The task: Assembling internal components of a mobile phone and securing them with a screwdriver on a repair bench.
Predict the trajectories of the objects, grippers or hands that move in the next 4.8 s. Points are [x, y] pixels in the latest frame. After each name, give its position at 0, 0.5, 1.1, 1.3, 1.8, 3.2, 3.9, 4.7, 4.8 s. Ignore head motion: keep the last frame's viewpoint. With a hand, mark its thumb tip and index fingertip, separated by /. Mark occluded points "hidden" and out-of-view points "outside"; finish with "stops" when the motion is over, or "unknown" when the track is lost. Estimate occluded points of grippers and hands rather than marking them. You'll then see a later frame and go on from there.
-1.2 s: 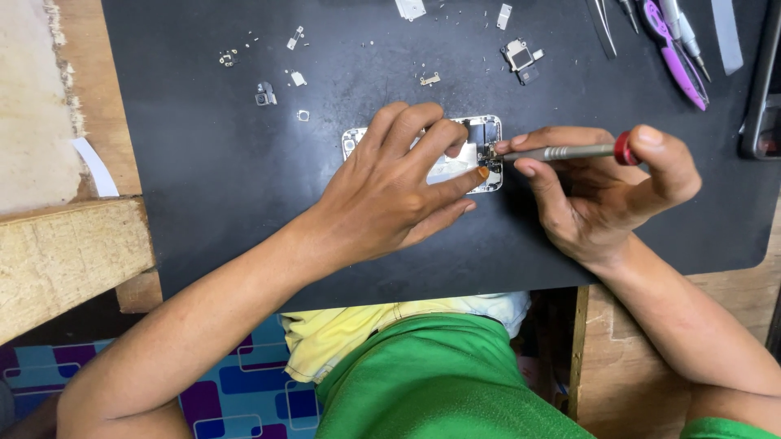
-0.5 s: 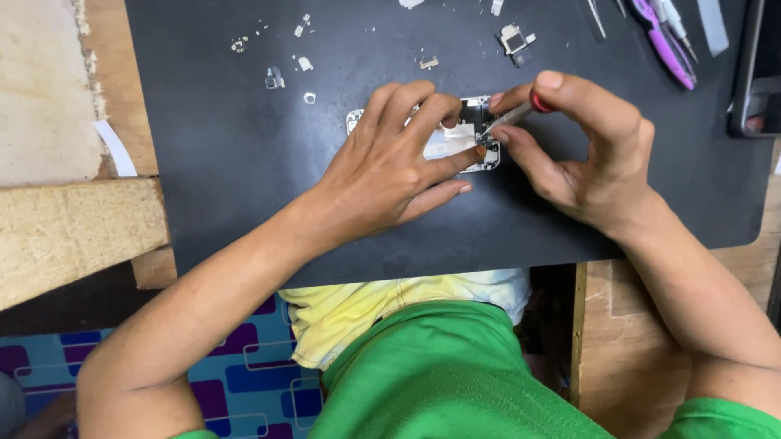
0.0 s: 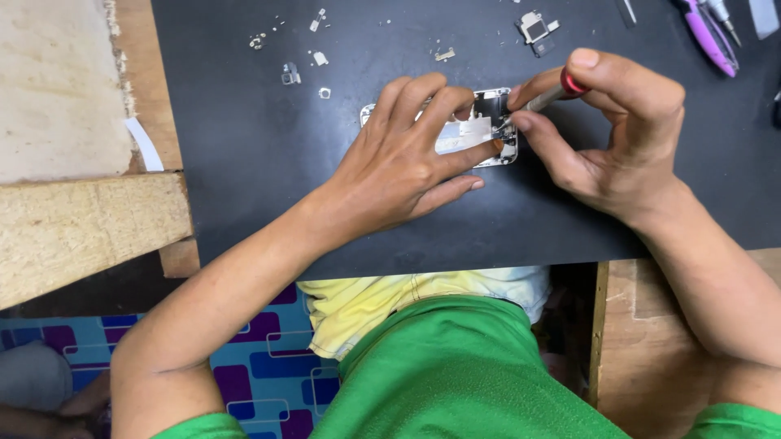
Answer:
silver precision screwdriver with red cap: [545, 99] [537, 114] [533, 115] [534, 115] [567, 100] [694, 27] [687, 64] [585, 132] [583, 133]
right hand: [521, 112]/[586, 71] [510, 124]/[577, 98] [504, 123]/[571, 93] [506, 122]/[573, 97] [536, 110]/[630, 67] [670, 20]/outside [644, 65]/outside [552, 139]/[635, 96] [552, 139]/[623, 93]

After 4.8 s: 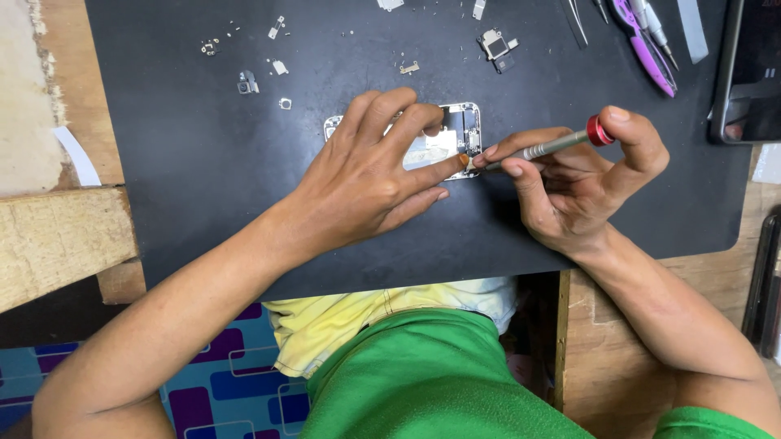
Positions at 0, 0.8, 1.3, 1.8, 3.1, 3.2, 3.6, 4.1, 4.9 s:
silver precision screwdriver with red cap: [545, 148] [511, 177] [504, 185] [509, 186] [517, 174] [520, 172] [649, 82] [633, 67] [690, 6]
left hand: [441, 182]/[461, 155] [440, 181]/[463, 153] [442, 177]/[454, 158] [438, 176]/[458, 155] [439, 177]/[459, 156] [438, 177]/[460, 156] [448, 184]/[461, 151] [459, 204]/[463, 159] [423, 202]/[420, 85]
right hand: [516, 153]/[581, 110] [498, 182]/[562, 171] [487, 183]/[538, 185] [488, 187]/[546, 192] [490, 177]/[564, 173] [490, 175]/[564, 168] [583, 120]/[575, 102] [615, 71]/[690, 42] [672, 26]/[688, 12]

